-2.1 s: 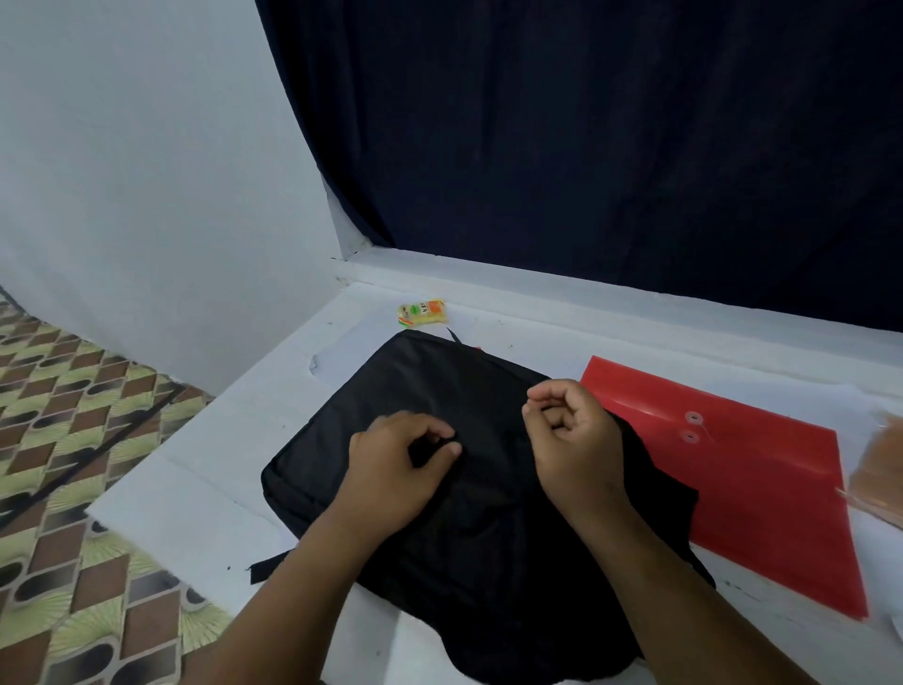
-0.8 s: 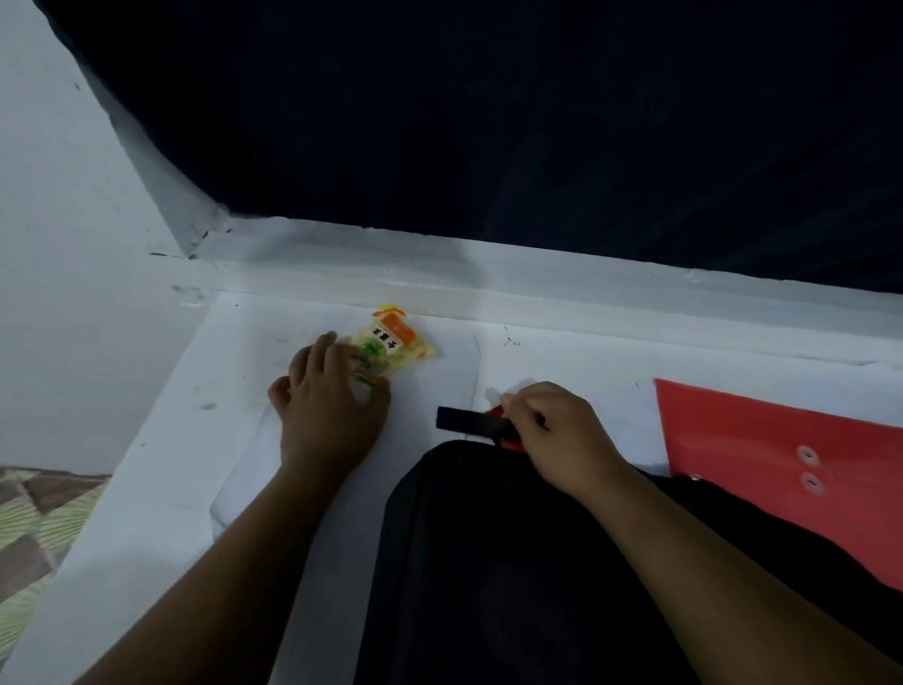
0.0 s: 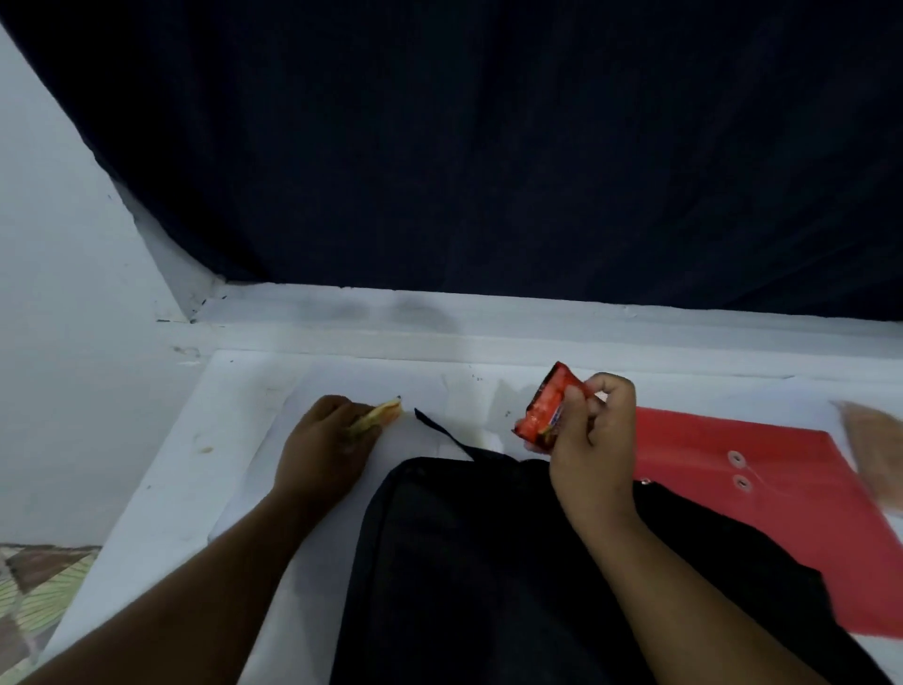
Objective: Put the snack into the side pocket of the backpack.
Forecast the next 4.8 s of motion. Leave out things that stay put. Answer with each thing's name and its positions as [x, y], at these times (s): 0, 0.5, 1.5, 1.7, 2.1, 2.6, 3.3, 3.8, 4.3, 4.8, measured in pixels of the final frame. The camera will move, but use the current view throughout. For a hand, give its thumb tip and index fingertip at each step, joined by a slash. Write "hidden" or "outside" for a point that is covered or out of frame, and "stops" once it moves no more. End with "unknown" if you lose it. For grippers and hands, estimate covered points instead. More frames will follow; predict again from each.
black backpack: [536, 593] [536, 593] [536, 593] [536, 593] [536, 593] outside outside outside outside outside
yellow snack packets: [375, 417] [603, 457] outside outside outside outside outside outside [716, 664] [714, 648]
red snack packet: [550, 407] [714, 501] [897, 629] outside outside outside outside outside outside [877, 644]
left hand: [378, 426]/[373, 418] [589, 469]/[580, 485] outside outside outside/[891, 674] outside/[778, 659] outside outside [733, 680]/outside outside
right hand: [574, 386]/[576, 388] [717, 582]/[762, 494] outside outside outside outside outside outside/[804, 681] outside outside

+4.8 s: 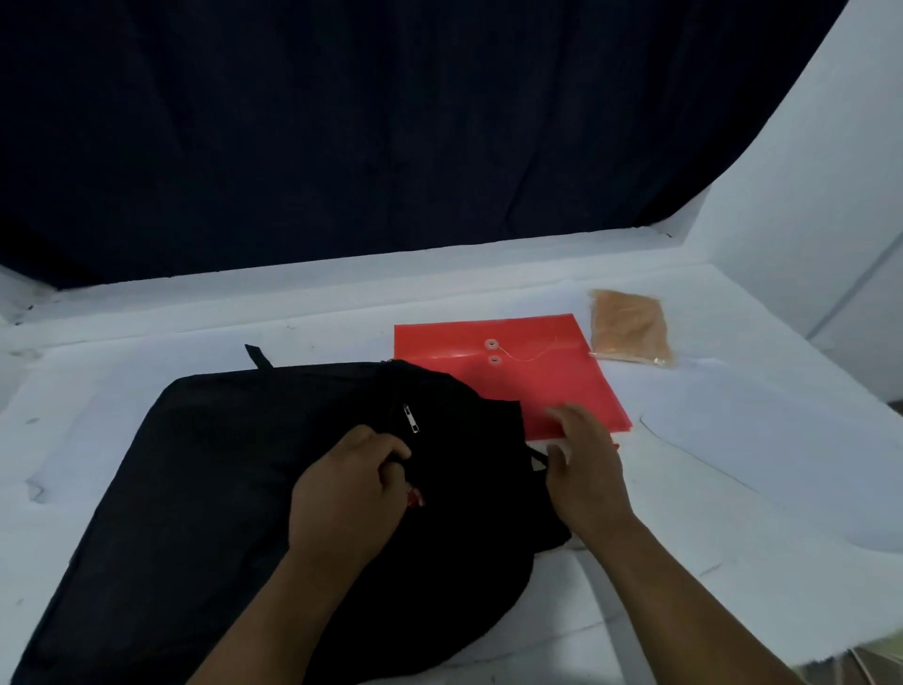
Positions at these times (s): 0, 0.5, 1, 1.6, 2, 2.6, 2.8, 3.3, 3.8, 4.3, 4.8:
black backpack: [289, 523] [302, 526] [297, 533] [315, 522] [321, 521] [315, 520] [313, 517] [295, 533] [284, 523] stops
red snack packet: [564, 442] [541, 450] [477, 432] [376, 449] hidden hidden hidden hidden hidden hidden hidden
left hand: [387, 462]/[411, 456] [392, 465]/[409, 454] [389, 439]/[390, 436] [346, 423]/[344, 413] [357, 423]/[356, 416] [361, 423]/[360, 418] [361, 427]/[362, 419] [395, 444]/[404, 435] [521, 436]/[518, 412] [547, 446]/[532, 432] [549, 445]/[532, 432]
right hand: [554, 448]/[548, 416] [572, 456]/[554, 442] [498, 414]/[485, 408] [386, 440]/[379, 419] [381, 460]/[405, 449] [382, 485]/[360, 476] [402, 463]/[375, 455] [447, 483]/[405, 459] [583, 402]/[571, 381] [614, 361]/[638, 313] [626, 353]/[624, 344]

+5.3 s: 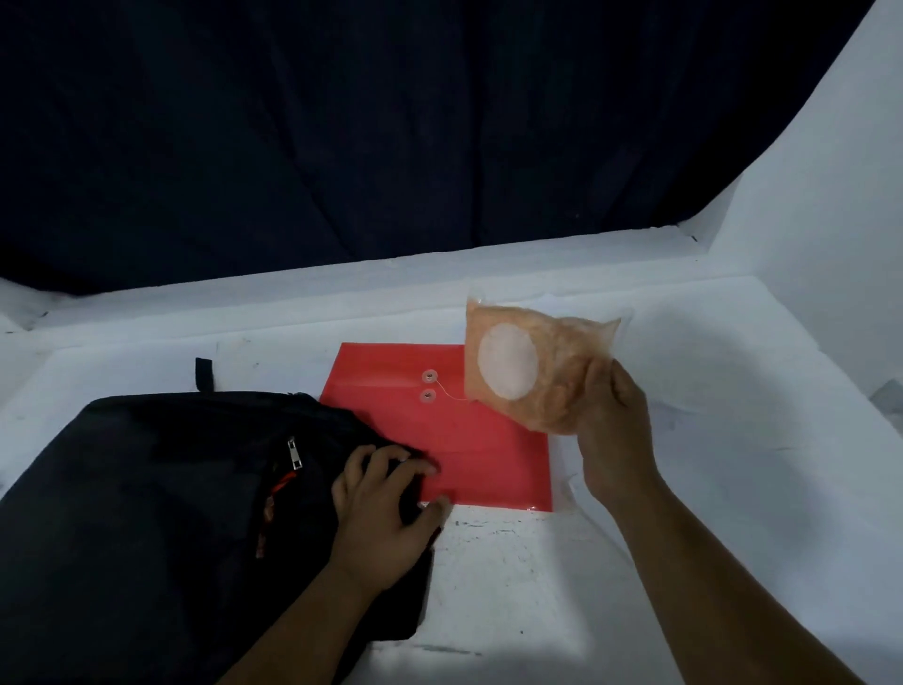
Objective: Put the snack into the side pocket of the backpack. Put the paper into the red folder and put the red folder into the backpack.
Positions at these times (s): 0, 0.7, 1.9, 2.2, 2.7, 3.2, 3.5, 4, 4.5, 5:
black backpack: [198, 537] [198, 537] [185, 555] [192, 552] [199, 556] [201, 549] [203, 547] [205, 548] [226, 527] [226, 527]
clear bag of orange snacks: [536, 367] [333, 454] [326, 576] [289, 572] [243, 542] [252, 489] [192, 489] hidden hidden hidden
left hand: [448, 502]/[440, 478] [283, 469]/[281, 461] [176, 491]/[178, 521] [160, 498]/[145, 542] [134, 505]/[138, 536] [143, 501]/[137, 534] [108, 484]/[124, 503] [135, 496]/[142, 524] [214, 572]/[205, 523] [307, 546]/[317, 527]
right hand: [596, 354]/[562, 369] [384, 454]/[370, 419] [323, 541]/[314, 516] [274, 534]/[259, 519] [215, 504]/[205, 478] [241, 460]/[237, 446] [166, 497]/[178, 468] [197, 573]/[131, 575] [261, 542]/[236, 504] [395, 514]/[366, 504]

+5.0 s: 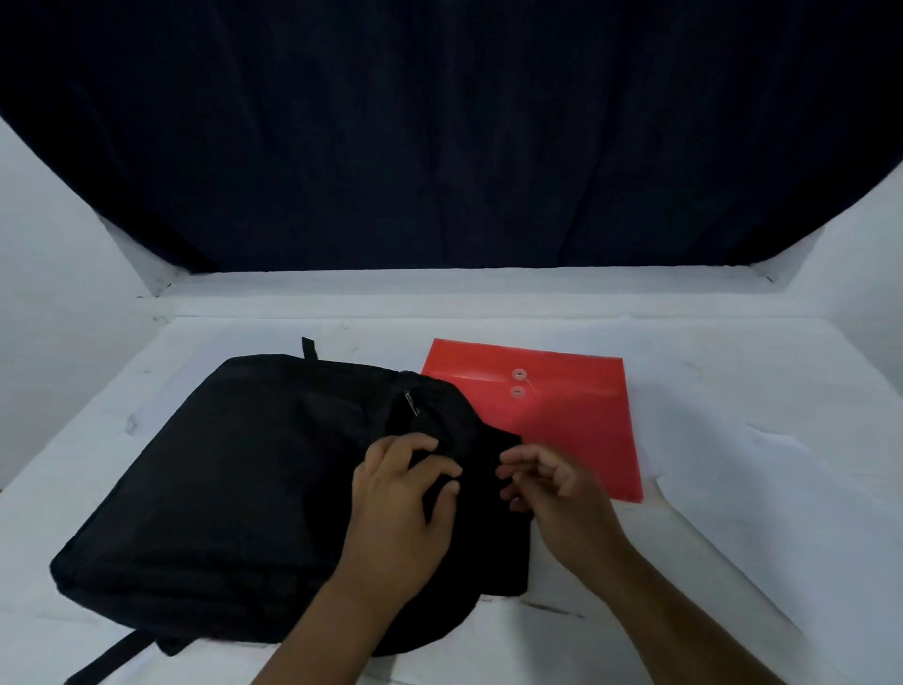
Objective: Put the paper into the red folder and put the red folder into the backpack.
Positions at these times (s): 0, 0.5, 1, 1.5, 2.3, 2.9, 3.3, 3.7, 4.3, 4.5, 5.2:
white paper sheet: [790, 544] [790, 544] [790, 544] [773, 590] [689, 452] [652, 441] [561, 445] [668, 477] [780, 549] [784, 550] [792, 497]
white paper sheet: [670, 388] [670, 388] [670, 388] [670, 388] [670, 388] [670, 388] [670, 388] [802, 466] [863, 487] hidden hidden
left hand: [452, 491]/[459, 477] [712, 546]/[691, 502] [709, 530]/[682, 488] [681, 512]/[673, 453] [665, 452]/[629, 462] [636, 448]/[615, 436] [563, 452]/[545, 445] [643, 469]/[639, 447] [746, 538]/[711, 453] [757, 541]/[713, 457] [749, 497]/[686, 435]
right hand: [521, 477]/[500, 463] [816, 566]/[807, 541] [902, 632]/outside [856, 626]/outside [809, 473]/[804, 480] [767, 404]/[757, 428] [751, 487]/[737, 475] [850, 560]/[835, 550] outside outside outside

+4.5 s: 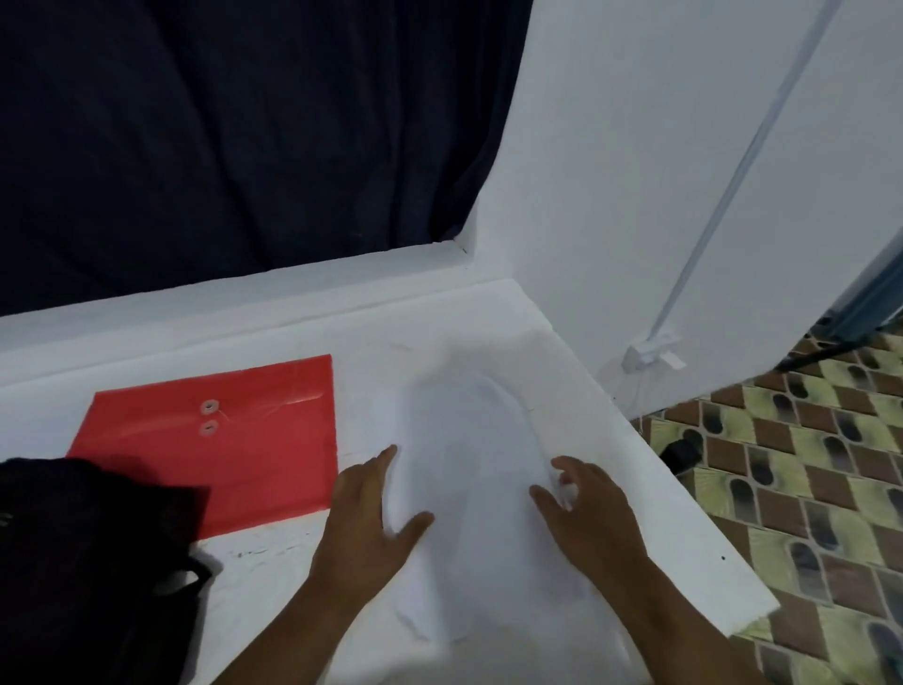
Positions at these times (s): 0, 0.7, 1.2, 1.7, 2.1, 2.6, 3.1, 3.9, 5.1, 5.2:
white paper sheet: [473, 501] [471, 452] [452, 415] [437, 437] [431, 437] [427, 413] [413, 413] [411, 434] [464, 487] [464, 487]
left hand: [431, 512]/[392, 444] [416, 475]/[359, 432] [391, 437]/[397, 426] [355, 414]/[377, 400] [329, 394]/[338, 362] [347, 398]/[349, 371] [361, 449]/[343, 419] [374, 482]/[351, 448] outside/[51, 667] outside
right hand: [535, 485]/[551, 459] [516, 426]/[508, 393] [529, 364]/[522, 362] [529, 332]/[526, 332] [531, 297]/[531, 315] [544, 295]/[537, 306] [499, 391]/[495, 384] [487, 422]/[486, 420] [317, 575]/[304, 537] [285, 592]/[267, 555]

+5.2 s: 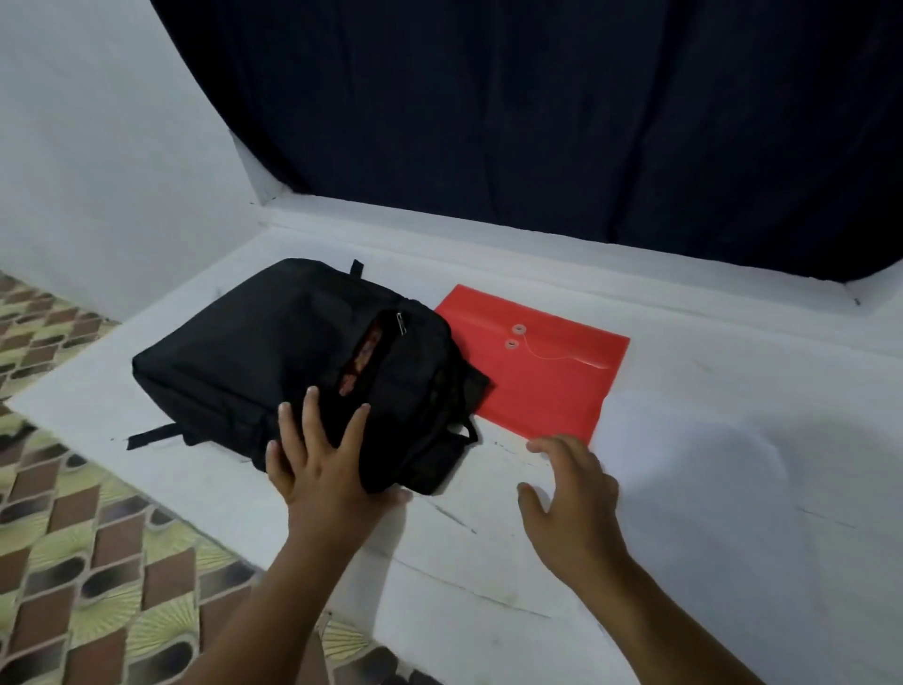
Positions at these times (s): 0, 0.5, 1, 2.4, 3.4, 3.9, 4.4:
black backpack: [310, 370] [258, 344] [236, 333] [248, 334] [370, 369] stops
white paper sheet: hidden [436, 433] [436, 433] [432, 459] [660, 520] [684, 546] [696, 542]
left hand: [415, 505]/[369, 417] [298, 341]/[295, 349] [255, 305]/[246, 338] [288, 334]/[287, 340] [595, 499]/[561, 463] [649, 506]/[627, 473] [642, 508]/[634, 459]
right hand: [521, 489]/[525, 453] [440, 460]/[447, 426] [450, 413]/[482, 388] [398, 504]/[422, 484] [787, 659]/[800, 603] [846, 607]/[885, 569] [793, 563]/[853, 515]

